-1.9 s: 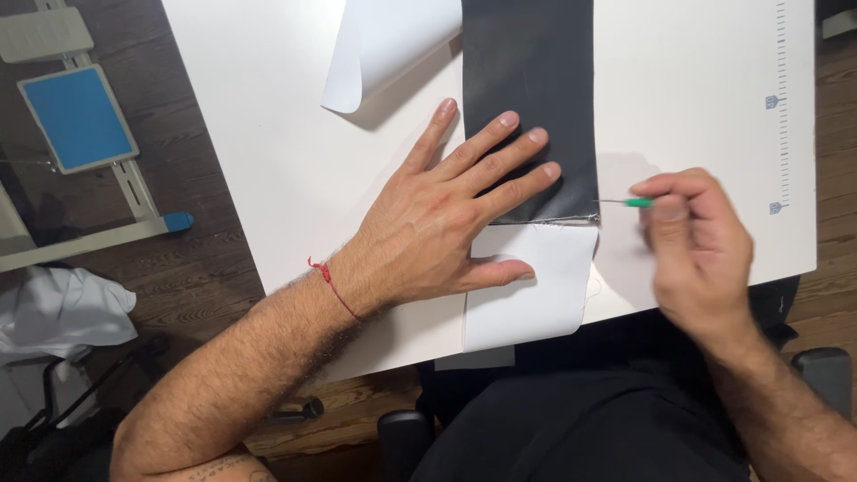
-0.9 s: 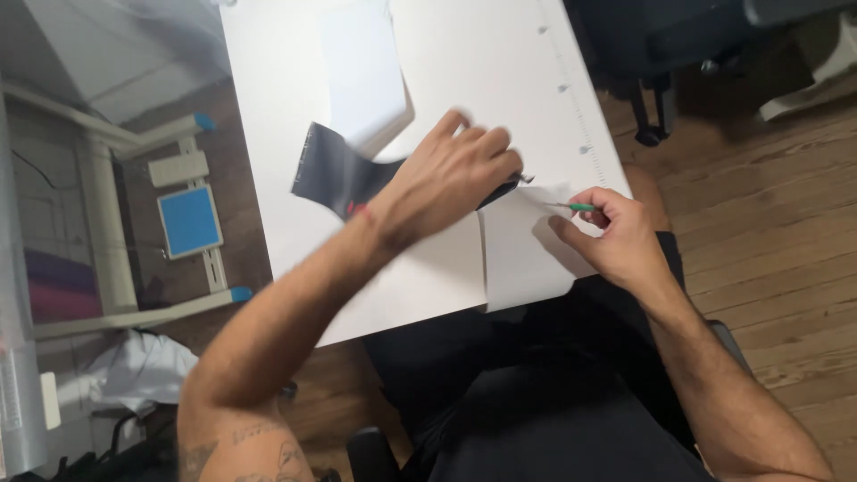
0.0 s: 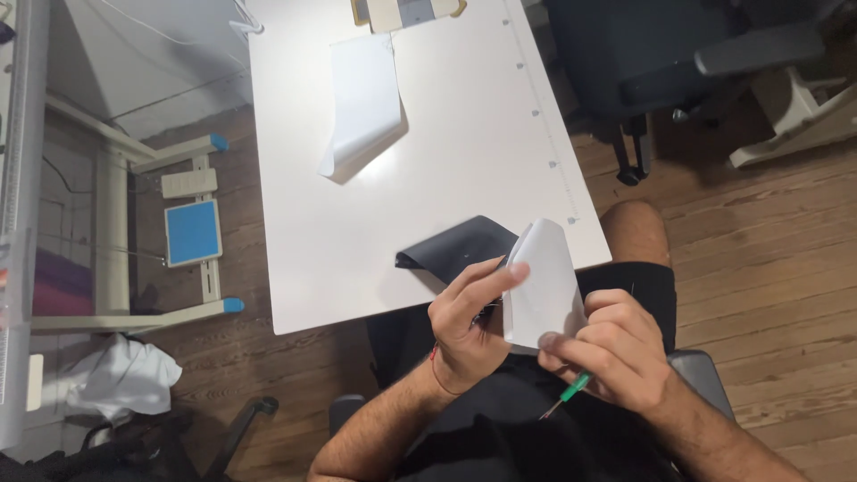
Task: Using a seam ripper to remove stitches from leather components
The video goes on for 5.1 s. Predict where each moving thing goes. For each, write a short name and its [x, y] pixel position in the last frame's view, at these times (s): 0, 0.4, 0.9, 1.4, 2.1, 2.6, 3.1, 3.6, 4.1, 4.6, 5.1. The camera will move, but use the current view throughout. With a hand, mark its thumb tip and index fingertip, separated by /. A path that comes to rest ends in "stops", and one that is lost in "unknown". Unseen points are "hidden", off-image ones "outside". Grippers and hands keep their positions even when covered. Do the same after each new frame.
green-handled seam ripper: [576, 387] [574, 218] [461, 131] [465, 126] [455, 137] [452, 133] [457, 139] [453, 139] [457, 139] stops
black leather strip: [462, 252] [467, 208] [412, 206] [411, 173] [400, 140] [401, 136] [405, 134] [404, 133] [401, 129] [404, 123] [406, 123]
white leather strip: [542, 288] [497, 246] [455, 172] [463, 129] [450, 101] [445, 94] [449, 97] [449, 96] [444, 96] [454, 102] [458, 104]
left hand: [508, 283]/[519, 270] [482, 227]/[485, 202] [434, 136]/[424, 129] [424, 134]/[413, 138] [410, 129]/[418, 118] [408, 125]/[412, 118] [405, 125]/[408, 120] [404, 124]/[405, 120] [401, 122]/[407, 115] [407, 130]/[414, 127] [408, 132]/[416, 129]
right hand: [539, 349]/[547, 338] [542, 223]/[525, 199] [476, 116]/[456, 104] [465, 127]/[467, 123] [453, 137]/[458, 137] [450, 138]/[455, 132] [457, 140]/[464, 140] [453, 142]/[459, 139] [458, 141]/[464, 142] [462, 147]/[467, 146] [460, 149]/[466, 148]

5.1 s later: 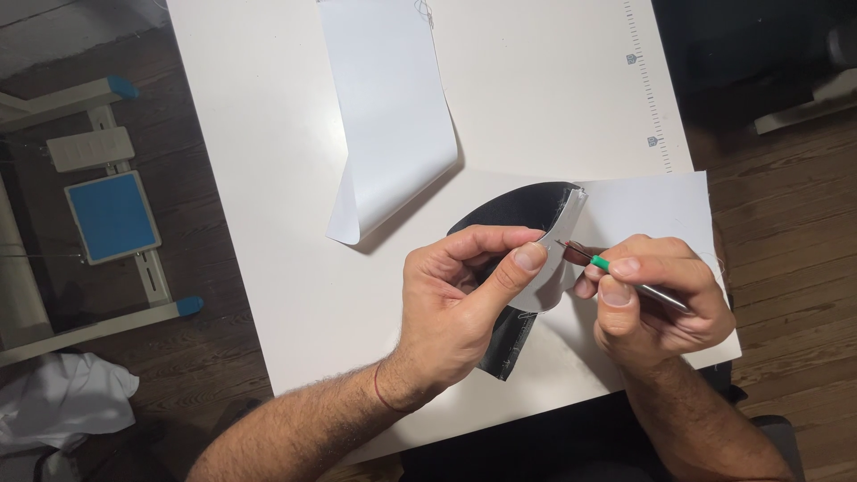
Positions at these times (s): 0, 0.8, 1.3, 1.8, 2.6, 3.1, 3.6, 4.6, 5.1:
green-handled seam ripper: [607, 265] [602, 266] [603, 268] [600, 268] [585, 258] [611, 260] [599, 267] stops
white leather strip: [636, 218] [638, 218] [636, 220] [633, 220] [623, 217] [628, 226] [620, 230] stops
right hand: [612, 274]/[623, 274] [612, 274]/[616, 271] [611, 279]/[621, 277] [607, 278]/[616, 278] [596, 271]/[598, 260] [622, 272]/[628, 269] [610, 280]/[615, 280] [611, 285]/[613, 284] [611, 287]/[615, 289]

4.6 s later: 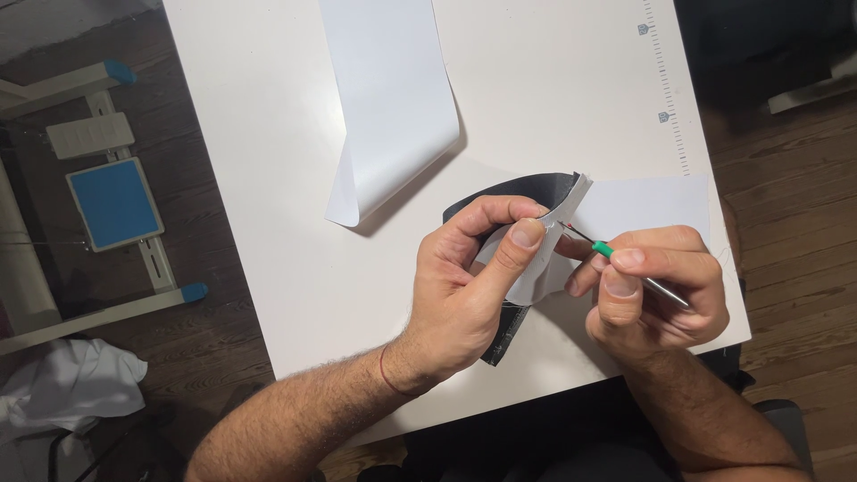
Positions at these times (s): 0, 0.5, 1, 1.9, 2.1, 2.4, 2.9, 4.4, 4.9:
green-handled seam ripper: [608, 252] [609, 252] [599, 250] [654, 198] [634, 199] [613, 182] [606, 174] [748, 136] [660, 179]
black leather strip: [516, 195] [517, 195] [519, 198] [499, 299] [508, 301] [508, 255] [490, 261] [556, 311] [565, 307]
white leather strip: [632, 210] [632, 211] [628, 211] [585, 237] [590, 232] [608, 251] [587, 246] [649, 216] [638, 145]
left hand: [531, 230]/[542, 223] [533, 232]/[543, 229] [523, 229]/[535, 225] [526, 236]/[535, 158] [530, 248]/[533, 135] [586, 263]/[534, 149] [529, 211]/[524, 162] [562, 228]/[551, 262] [570, 243]/[567, 260]
right hand: [622, 265]/[625, 264] [622, 267]/[626, 269] [612, 264]/[615, 256] [517, 262]/[592, 216] [541, 252]/[568, 208] [575, 224]/[569, 233] [566, 217]/[562, 206] [754, 190]/[706, 146] [707, 217]/[649, 173]

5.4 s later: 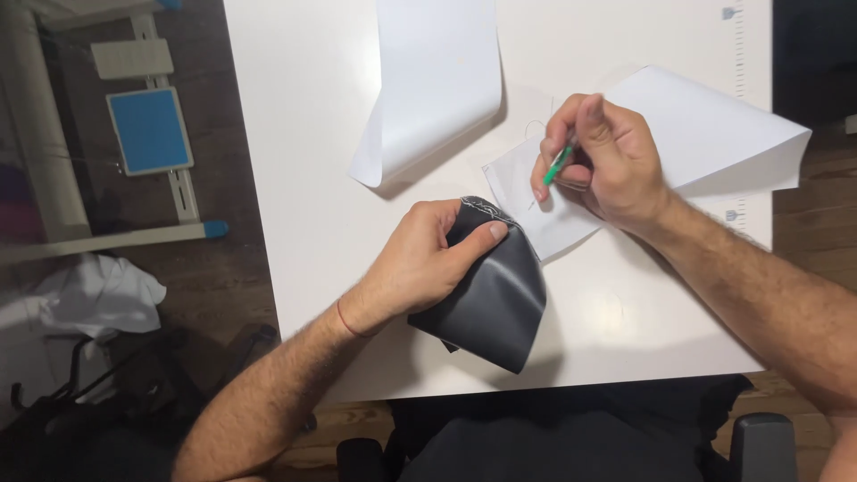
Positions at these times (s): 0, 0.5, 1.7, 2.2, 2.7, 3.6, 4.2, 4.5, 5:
green-handled seam ripper: [557, 165] [531, 186] [517, 192] [508, 202] [503, 213] [519, 196] [511, 201] [507, 207] [526, 164]
black leather strip: [495, 295] [499, 296] [496, 296] [497, 300] [492, 300] [466, 285] [462, 288] [457, 290] [445, 297]
white leather strip: [676, 141] [676, 141] [676, 141] [676, 141] [676, 141] [657, 223] stops
left hand: [498, 224]/[486, 248] [495, 232]/[484, 259] [500, 243]/[459, 260] [501, 248]/[468, 258] [496, 249]/[457, 263] [499, 233]/[463, 230] [495, 238]/[453, 235] [490, 232]/[461, 240] [471, 237]/[450, 244]
right hand: [593, 97]/[550, 153] [526, 147]/[522, 178] [502, 168]/[524, 195] [481, 188]/[506, 194] [474, 203]/[504, 210] [494, 168]/[516, 173] [482, 180]/[512, 184] [481, 188]/[505, 192] [507, 161]/[519, 157]

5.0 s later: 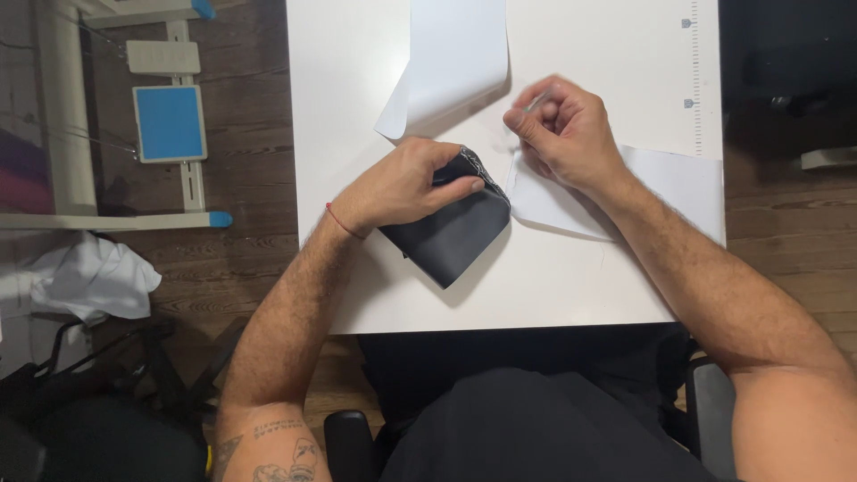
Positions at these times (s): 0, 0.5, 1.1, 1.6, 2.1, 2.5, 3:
green-handled seam ripper: [522, 120] [535, 156] [523, 154] [514, 161] [513, 162] [557, 116] [531, 159]
black leather strip: [449, 230] [451, 230] [451, 232] [455, 229] [454, 220] [430, 180] [425, 211]
left hand: [474, 176]/[456, 184] [478, 181]/[464, 183] [471, 186]/[472, 184] [471, 191]/[475, 183] [472, 181]/[467, 161] [514, 212]/[502, 176] [505, 211]/[496, 199]
right hand: [507, 115]/[517, 115] [537, 122]/[531, 143] [527, 109]/[519, 146] [486, 123]/[516, 154] [489, 122]/[516, 152] [570, 61]/[557, 106] [528, 124]/[519, 158]

